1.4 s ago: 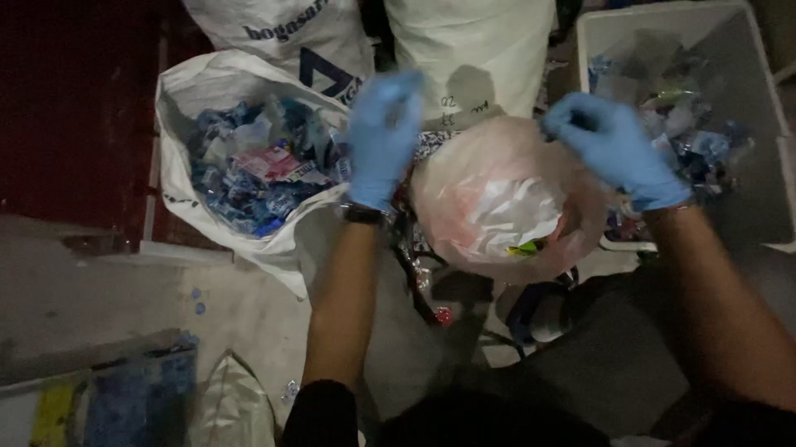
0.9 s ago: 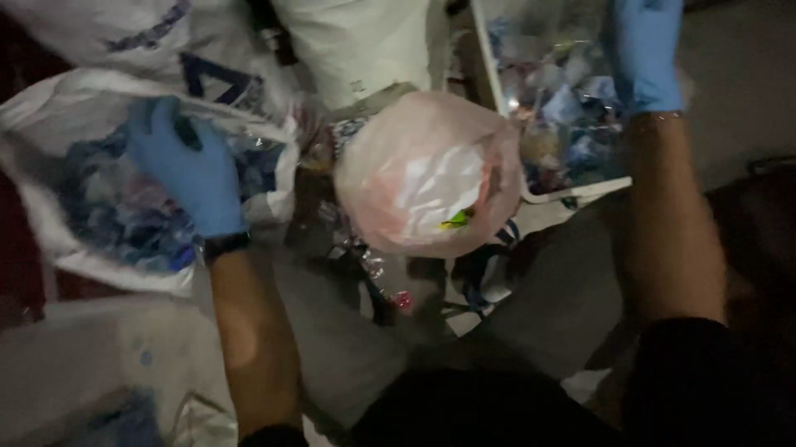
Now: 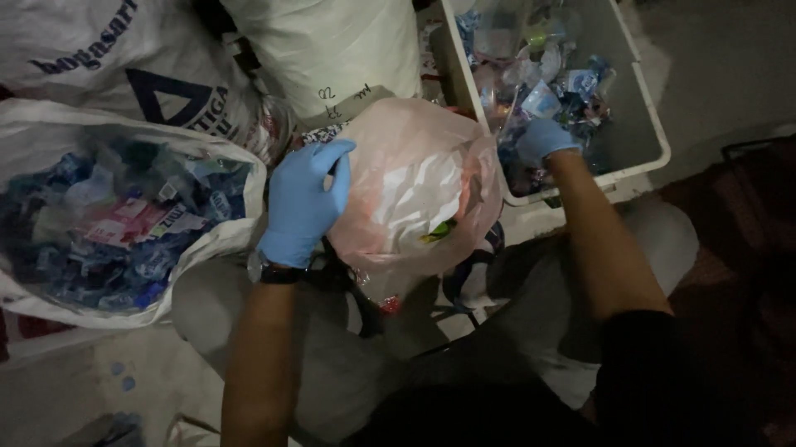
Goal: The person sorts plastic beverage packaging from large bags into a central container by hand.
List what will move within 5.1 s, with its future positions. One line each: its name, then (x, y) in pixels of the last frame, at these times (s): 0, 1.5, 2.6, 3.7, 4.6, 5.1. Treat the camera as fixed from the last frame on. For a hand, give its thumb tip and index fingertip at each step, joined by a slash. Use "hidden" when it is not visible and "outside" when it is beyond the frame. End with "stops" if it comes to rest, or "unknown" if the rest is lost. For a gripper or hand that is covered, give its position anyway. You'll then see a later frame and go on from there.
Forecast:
crumpled blue bottle label: (517, 149) (372, 154) (95, 169) hidden hidden hidden
clear and pale blue wrapper: hidden hidden hidden (515, 138) (383, 150) (299, 123)
blue and white printed label: hidden hidden hidden hidden (425, 138) (436, 108)
left hand: (345, 155)/(355, 147) (380, 145)/(360, 120) (84, 165)/(66, 178) (296, 156)/(307, 143) (384, 143)/(363, 114) (260, 137)/(257, 127)
right hand: (523, 136)/(529, 143) (370, 167)/(362, 141) (639, 17)/(638, 26) (504, 141)/(509, 138) (426, 135)/(423, 128) (448, 112)/(445, 111)

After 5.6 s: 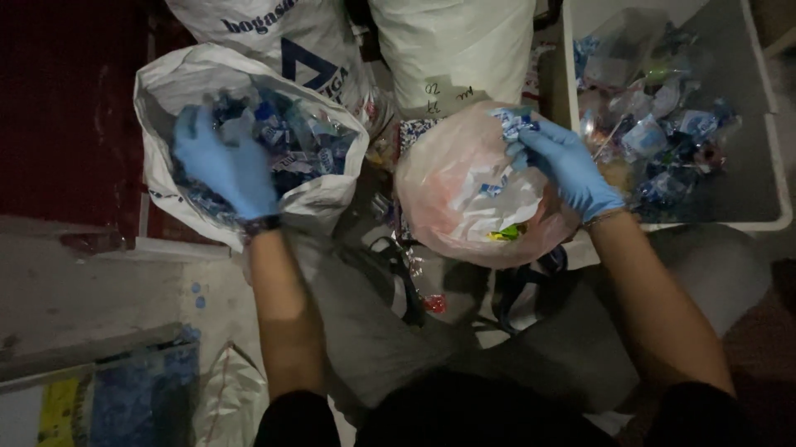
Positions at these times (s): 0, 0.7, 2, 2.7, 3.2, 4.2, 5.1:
blue and white printed label: (514, 124) (475, 157) (408, 130) hidden hidden hidden hidden
small blue label scrap: (491, 189) (491, 189) (491, 189) (496, 187) (483, 145) hidden hidden
left hand: (246, 112)/(215, 99) (462, 137)/(461, 127) (434, 108)/(431, 101) (435, 135)/(442, 115) (482, 148)/(481, 135) (456, 160)/(472, 153) (471, 161)/(486, 162)
right hand: (517, 133)/(511, 127) (483, 164)/(476, 154) (493, 152)/(488, 150) (495, 190)/(495, 180) (482, 142)/(481, 145) (676, 110)/(677, 111) (617, 190)/(630, 188)

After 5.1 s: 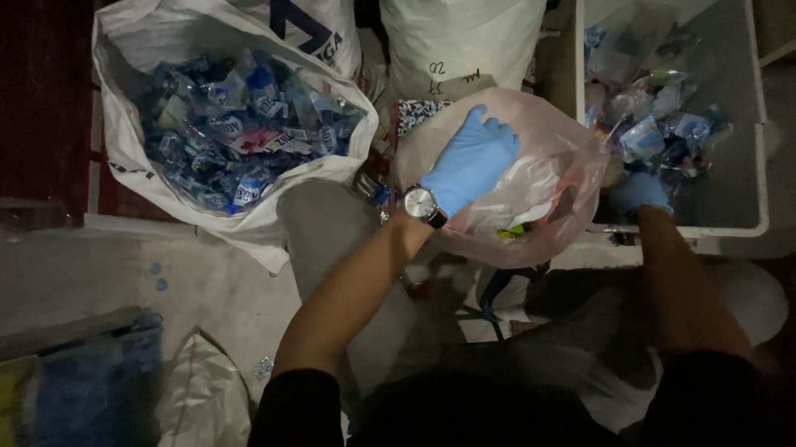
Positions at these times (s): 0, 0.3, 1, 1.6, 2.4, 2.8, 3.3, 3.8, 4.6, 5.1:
crumpled translucent blue label: hidden hidden (708, 123) (663, 43) (474, 104) (311, 88) (238, 76) hidden hidden hidden
bunch of light blue and red wrappers: hidden hidden hidden hidden hidden hidden hidden hidden (721, 150) (743, 123)
left hand: (484, 152)/(500, 155) (486, 156)/(503, 155) (480, 152)/(498, 151) (507, 113)/(519, 74) (476, 110)/(476, 92) (325, 89)/(326, 76) (230, 120)/(226, 82) (462, 165)/(478, 153) (444, 164)/(458, 153) (440, 158)/(459, 132)
right hand: (611, 187)/(622, 187) (642, 156)/(654, 164) (709, 129)/(714, 136) (681, 65)/(679, 51) (481, 122)/(471, 114) (534, 107)/(518, 97) (739, 76)/(729, 73) (676, 179)/(690, 177) (718, 140)/(715, 146) (767, 100)/(772, 95)

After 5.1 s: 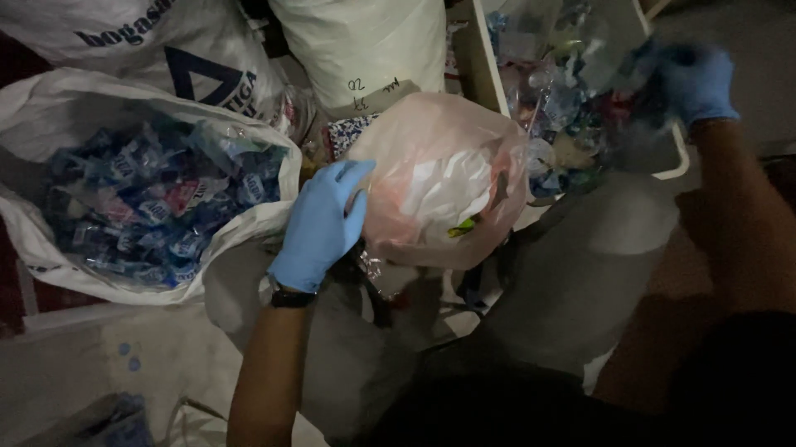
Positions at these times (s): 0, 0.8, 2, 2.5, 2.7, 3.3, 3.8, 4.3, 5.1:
bunch of light blue and red wrappers: (644, 84) (662, 30) (637, 45) (589, 51) (567, 53) (483, 63) (434, 153) (410, 157) (170, 214)
left hand: (361, 193)/(374, 162) (366, 191)/(379, 158) (378, 196)/(388, 178) (384, 196)/(394, 185) (391, 194)/(403, 176) (407, 165)/(402, 122) (409, 168)/(415, 137) (376, 154)/(355, 105) (199, 223)/(188, 198)
right hand: (658, 60)/(661, 54) (683, 30)/(686, 27) (646, 31)/(656, 38) unknown

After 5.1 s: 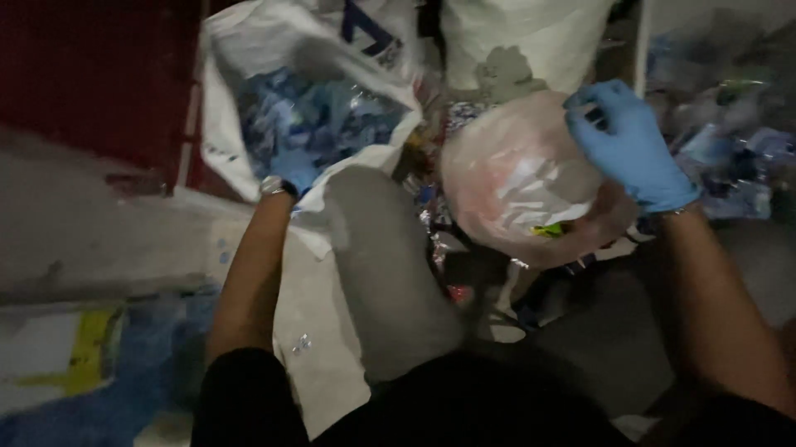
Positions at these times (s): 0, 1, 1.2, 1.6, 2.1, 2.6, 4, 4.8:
dark blue bottle label: hidden hidden (674, 146) (705, 72) (548, 113) (387, 104) hidden hidden
left hand: (321, 154)/(318, 132) (498, 149)/(490, 150) (498, 157)/(511, 144) (526, 142)/(542, 118) (529, 132)/(531, 109) (430, 103)/(445, 95) (452, 144)/(436, 160) (463, 153)/(450, 152)
right hand: (578, 111)/(573, 109) (657, 169)/(662, 146) (666, 140)/(681, 149) (735, 57)/(755, 40) (538, 113)/(543, 89) (553, 97)/(553, 84) (686, 159)/(687, 172) (622, 209)/(631, 204)

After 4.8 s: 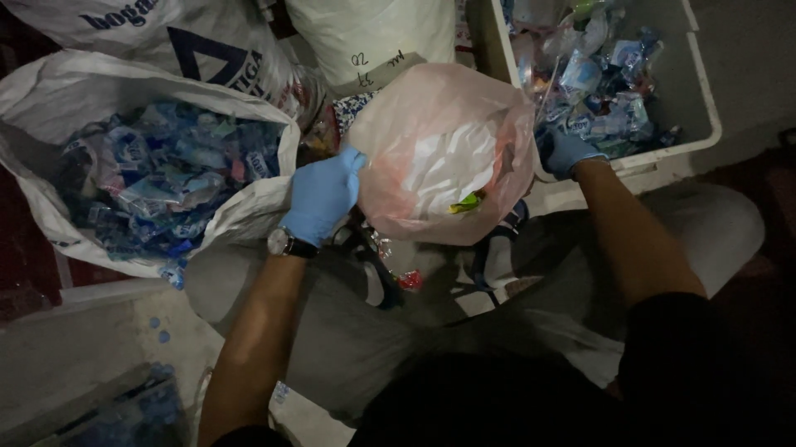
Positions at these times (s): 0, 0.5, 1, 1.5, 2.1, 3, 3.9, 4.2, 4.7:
blue AQUA label strip: (575, 124) (573, 120) (596, 14) (437, 101) (392, 81) (397, 98) (397, 84) (389, 83) (377, 83)
left hand: (358, 162)/(346, 163) (365, 162)/(350, 183) (371, 152)/(378, 136) (436, 126)/(433, 108) (394, 109)/(391, 104) (390, 103)/(385, 82) (383, 99)/(373, 73) (383, 96)/(369, 75) (383, 96)/(378, 93)
right hand: (534, 157)/(541, 149) (546, 139)/(549, 140) (588, 31)/(593, 33) (427, 91)/(433, 76) (396, 75)/(379, 65) (412, 72)/(393, 66) (411, 73)/(407, 66) (399, 84)/(389, 81) (391, 97)/(382, 84)

